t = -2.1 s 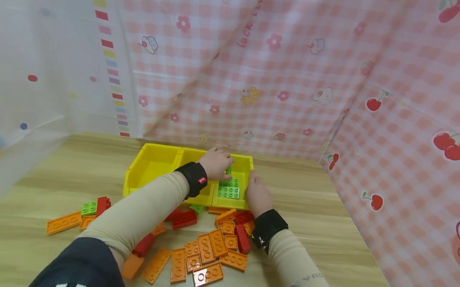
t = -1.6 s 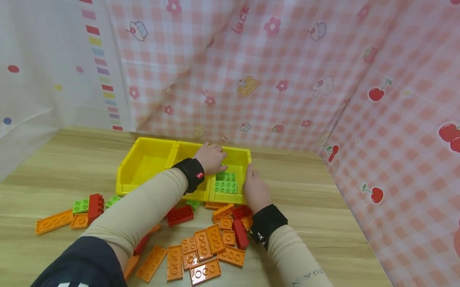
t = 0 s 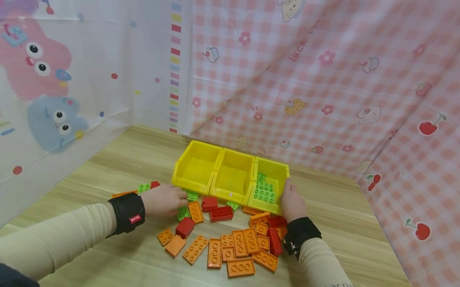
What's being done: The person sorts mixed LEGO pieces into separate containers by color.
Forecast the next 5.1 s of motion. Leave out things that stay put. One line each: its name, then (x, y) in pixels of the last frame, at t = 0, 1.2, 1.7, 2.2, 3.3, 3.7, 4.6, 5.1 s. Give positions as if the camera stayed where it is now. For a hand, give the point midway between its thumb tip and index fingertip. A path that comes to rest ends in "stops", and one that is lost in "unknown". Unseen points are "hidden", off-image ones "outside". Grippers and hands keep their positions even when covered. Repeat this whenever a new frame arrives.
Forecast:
green LEGO plate: (183, 212) (246, 185) (275, 174) (270, 179) (266, 183) stops
green LEGO plate: (192, 196) (192, 196) (192, 196) (192, 196) (192, 196) (192, 196) (190, 198) (204, 190)
left hand: (185, 206) (241, 183) (270, 173) (264, 178) (228, 179) (202, 190) (185, 198) (204, 186)

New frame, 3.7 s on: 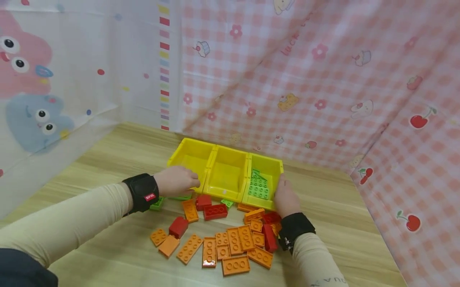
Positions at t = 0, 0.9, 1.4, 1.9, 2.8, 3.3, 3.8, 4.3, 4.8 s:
green LEGO plate: (183, 197) (184, 196) (198, 188) (226, 183) (262, 177) (258, 175) stops
left hand: (196, 188) (180, 196) (198, 184) (254, 174) (261, 173) (254, 172) (207, 175) (167, 190) (159, 204)

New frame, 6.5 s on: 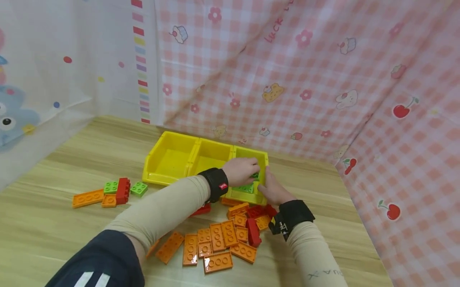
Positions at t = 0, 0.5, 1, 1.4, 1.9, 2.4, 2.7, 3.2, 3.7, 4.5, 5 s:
small green LEGO brick: (139, 189) (139, 189) (139, 189) (139, 189) (139, 189) (141, 190) (138, 193) (188, 187) (253, 174) (258, 180) (257, 189)
left hand: (254, 176) (258, 179) (234, 178) (188, 180) (147, 185) (142, 188) (144, 194) (192, 190) (252, 176) (258, 180) (223, 177)

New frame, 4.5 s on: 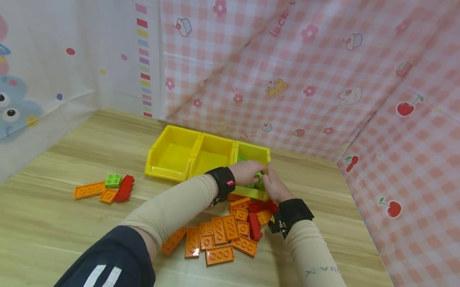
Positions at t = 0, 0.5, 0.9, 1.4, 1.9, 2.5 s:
small green LEGO brick: (113, 180) (113, 180) (113, 180) (113, 180) (116, 180) (194, 170)
left hand: (259, 176) (225, 172) (160, 167) (122, 176) (123, 178) (188, 173)

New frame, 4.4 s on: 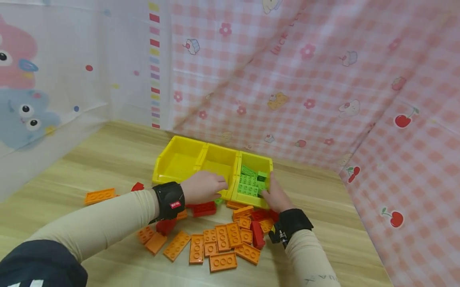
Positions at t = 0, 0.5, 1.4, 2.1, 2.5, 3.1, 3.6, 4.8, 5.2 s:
small green LEGO plate: (218, 201) (218, 201) hidden hidden (254, 190) (254, 182) (253, 183) hidden hidden
left hand: (224, 191) (215, 200) (219, 204) (226, 210) (246, 194) (250, 176) (220, 161) (168, 150) (169, 150)

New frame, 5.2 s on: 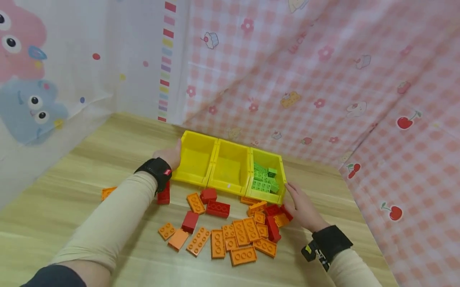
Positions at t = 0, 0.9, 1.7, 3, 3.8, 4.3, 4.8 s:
small orange LEGO plate: (282, 220) (281, 222) (233, 187) (218, 177) stops
long orange LEGO plate: (252, 230) (252, 230) (252, 230) (252, 230) (252, 230) (252, 229) (241, 192)
right hand: (280, 189) (278, 225) (234, 190) (216, 178) (244, 218) (243, 229) (232, 192)

